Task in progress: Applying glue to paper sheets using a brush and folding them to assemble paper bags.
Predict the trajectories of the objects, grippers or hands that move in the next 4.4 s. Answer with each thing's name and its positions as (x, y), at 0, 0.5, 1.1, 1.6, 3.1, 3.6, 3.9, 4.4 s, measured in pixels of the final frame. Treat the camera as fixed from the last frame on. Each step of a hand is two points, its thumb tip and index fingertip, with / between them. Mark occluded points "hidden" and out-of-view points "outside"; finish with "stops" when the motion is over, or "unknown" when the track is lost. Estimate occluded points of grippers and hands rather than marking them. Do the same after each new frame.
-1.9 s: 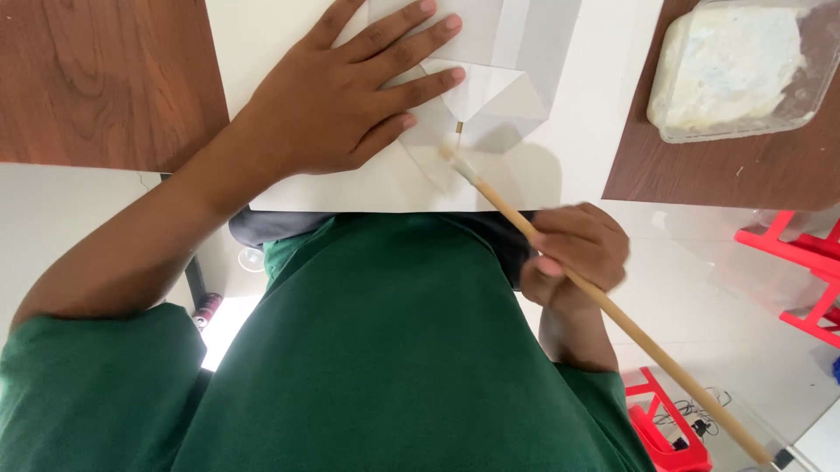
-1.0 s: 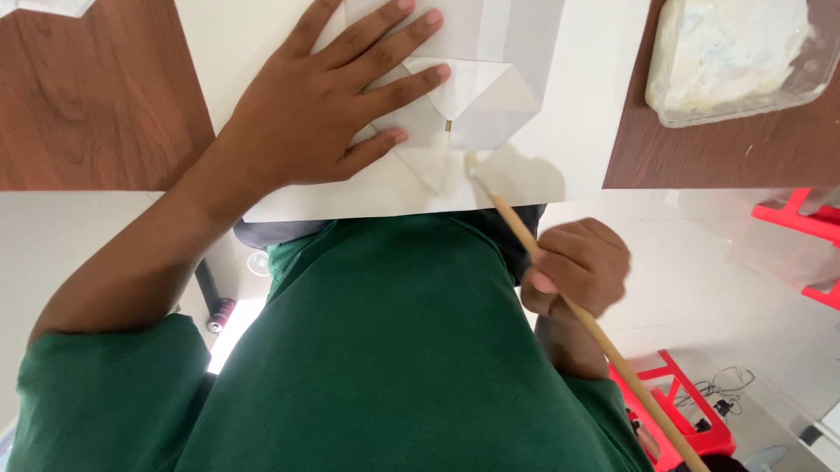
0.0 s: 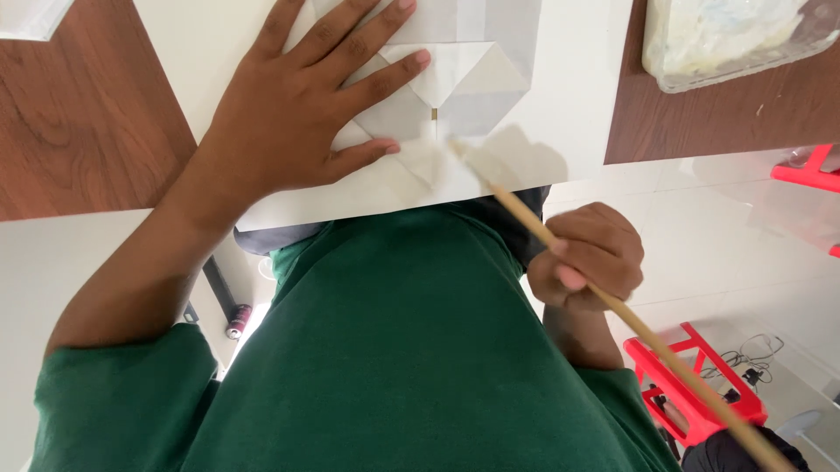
wooden glue brush: (619, 309) (580, 307) (564, 322) (622, 317) (646, 337) (631, 352) (692, 315) outside
white paper bag: (440, 46) (443, 43) (443, 43) (443, 39) (443, 39) (444, 44) (449, 40) (467, 8)
left hand: (405, 140)/(426, 46) (404, 145)/(425, 47) (395, 118)/(428, 45) (384, 101)/(430, 46) (384, 102)/(428, 46) (385, 105)/(427, 45) (389, 102)/(429, 46) (540, 147)/(572, 148)
right hand: (559, 267)/(549, 244) (527, 259)/(519, 236) (518, 258)/(513, 239) (546, 265)/(535, 252) (572, 261)/(558, 245) (517, 247)/(508, 229) (602, 268)/(578, 244) (607, 180)/(624, 177)

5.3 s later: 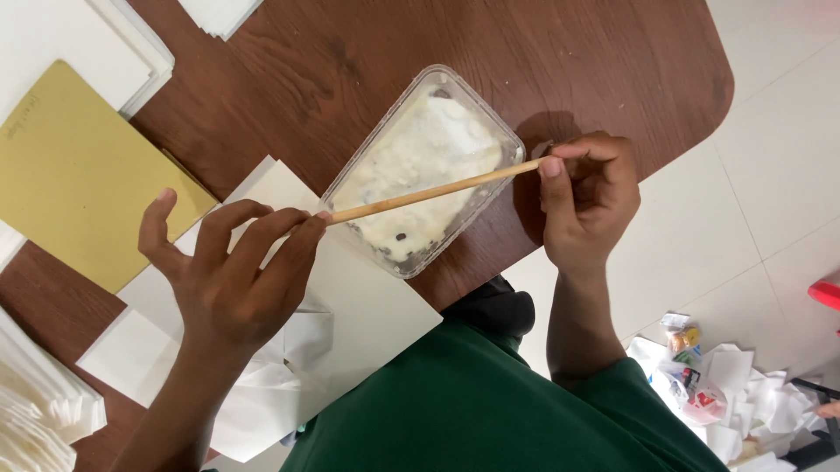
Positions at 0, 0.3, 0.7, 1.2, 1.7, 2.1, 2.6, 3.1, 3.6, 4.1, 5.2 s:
wooden glue brush: (420, 195) (418, 178) (411, 190) (339, 283) stops
white paper bag: (269, 328) (269, 328) (269, 328) (273, 320) (273, 311) (272, 316) (266, 320) (264, 312) (260, 308) (261, 305) (248, 311)
left hand: (311, 201)/(316, 225) (323, 188)/(323, 208) (225, 319)/(236, 323) (242, 369)/(240, 368) (261, 395)/(256, 374) (256, 397)/(249, 384) (263, 401)/(253, 411) (251, 403)/(248, 411) (251, 398)/(245, 398) (254, 386)/(251, 378) (255, 372)/(246, 377)
right hand: (548, 153)/(560, 153) (547, 140)/(559, 141) (560, 153)/(569, 159) (372, 365)/(382, 362) (314, 397)/(327, 402) (308, 403)/(323, 410) (286, 398)/(298, 373) (308, 364)/(320, 350) (299, 358)/(311, 349) (280, 346)/(305, 336) (253, 365)/(240, 337)

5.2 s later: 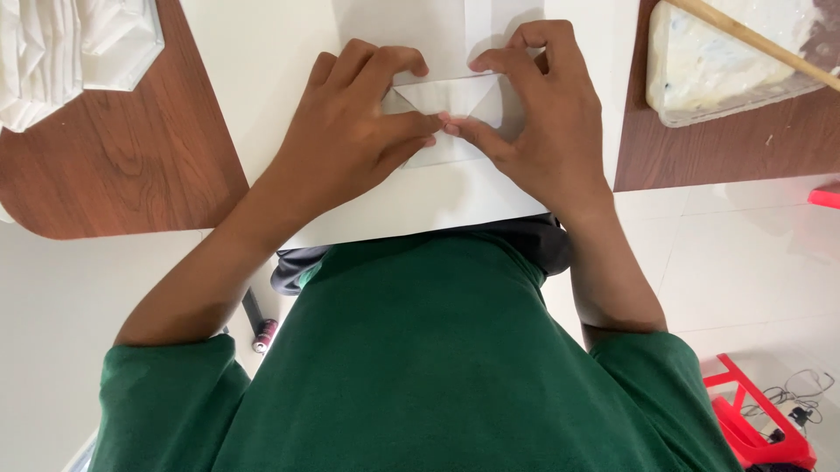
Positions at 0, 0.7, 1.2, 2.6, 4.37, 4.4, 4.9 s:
white paper bag: (442, 63) (432, 25) (433, 36) (432, 16) (635, 68) (721, 39) outside
yellow cardboard template: hidden hidden hidden outside (26, 171) (23, 174) (450, 16)
left hand: (435, 127)/(428, 124) (423, 158)/(461, 106) (415, 149)/(448, 146) (439, 161)/(448, 137) unknown
right hand: (441, 118)/(478, 66) (487, 118)/(493, 116) (486, 163)/(489, 161) (514, 186)/(519, 182) (640, 201)/(618, 192) (678, 186)/(644, 176) (815, 130)/(734, 172)

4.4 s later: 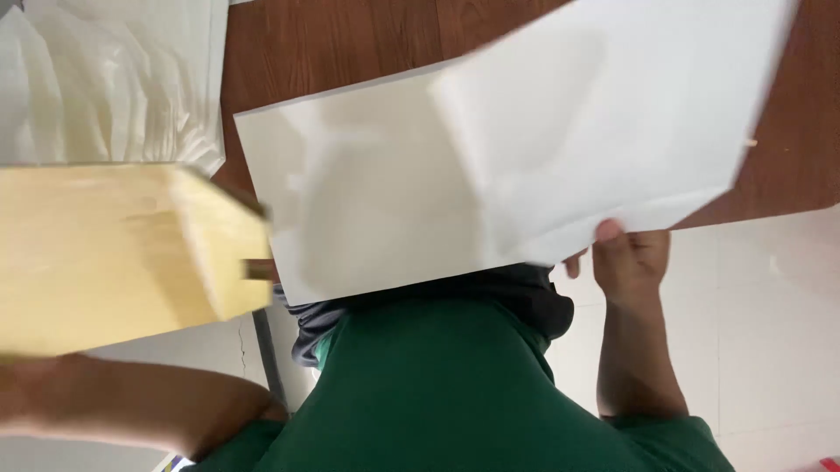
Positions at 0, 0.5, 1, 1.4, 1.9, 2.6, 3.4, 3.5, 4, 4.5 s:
white paper bag: (610, 118) (760, 83) (635, 27) (449, 118) (34, 114) (25, 141) hidden hidden hidden hidden
yellow cardboard template: (118, 256) (384, 118) (204, 134) (204, 134) (204, 134) (343, 110) (397, 108) stops
clear plastic glue tub: (622, 120) (622, 120) (622, 120) (622, 120) (622, 120) (622, 120) (622, 120) (653, 99) (691, 83) (723, 77)
left hand: outside (308, 77)/(218, 37) (376, 415)/(376, 420) (339, 345)/(357, 317) (77, 233)/(133, 238) (298, 207)/(268, 164) (352, 190)/(328, 148) (379, 198)/(353, 146) (360, 165)/(335, 120) (333, 121)/(297, 79)
right hand: (602, 224)/(577, 221) (681, 169)/(645, 210) (578, 181)/(575, 214) (412, 262)/(423, 283) (353, 221)/(358, 213) (418, 203)/(422, 194) (482, 219)/(488, 201) (532, 189)/(551, 174) (625, 139)/(657, 161) (655, 119)/(704, 136)

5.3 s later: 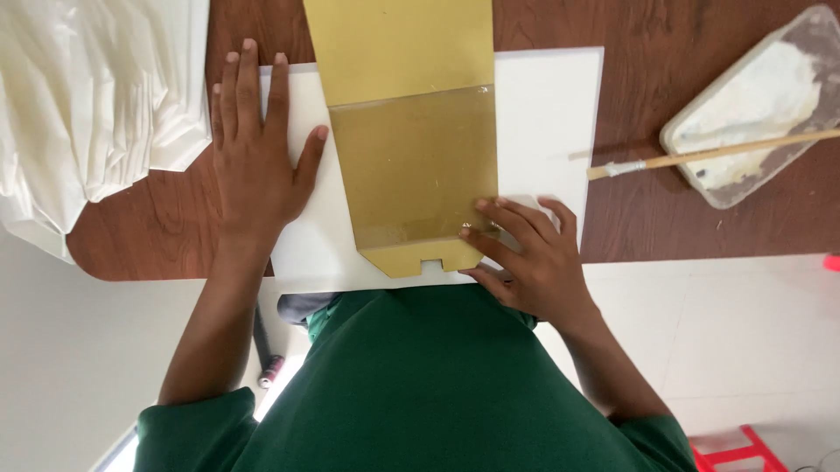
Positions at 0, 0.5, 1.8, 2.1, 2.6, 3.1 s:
yellow cardboard template: (411, 102) (442, 103) (473, 39) (468, 36) (449, 45) (455, 48)
left hand: (325, 121)/(279, 55) (320, 121)/(264, 52) (327, 120)/(260, 60) (330, 114)/(269, 86) (255, 142)/(250, 116) (249, 131)/(223, 106)
right hand: (460, 261)/(467, 233) (494, 248)/(490, 240) (498, 223)/(504, 236) (494, 223)/(503, 241) (478, 209)/(479, 205) (466, 229)/(476, 201)

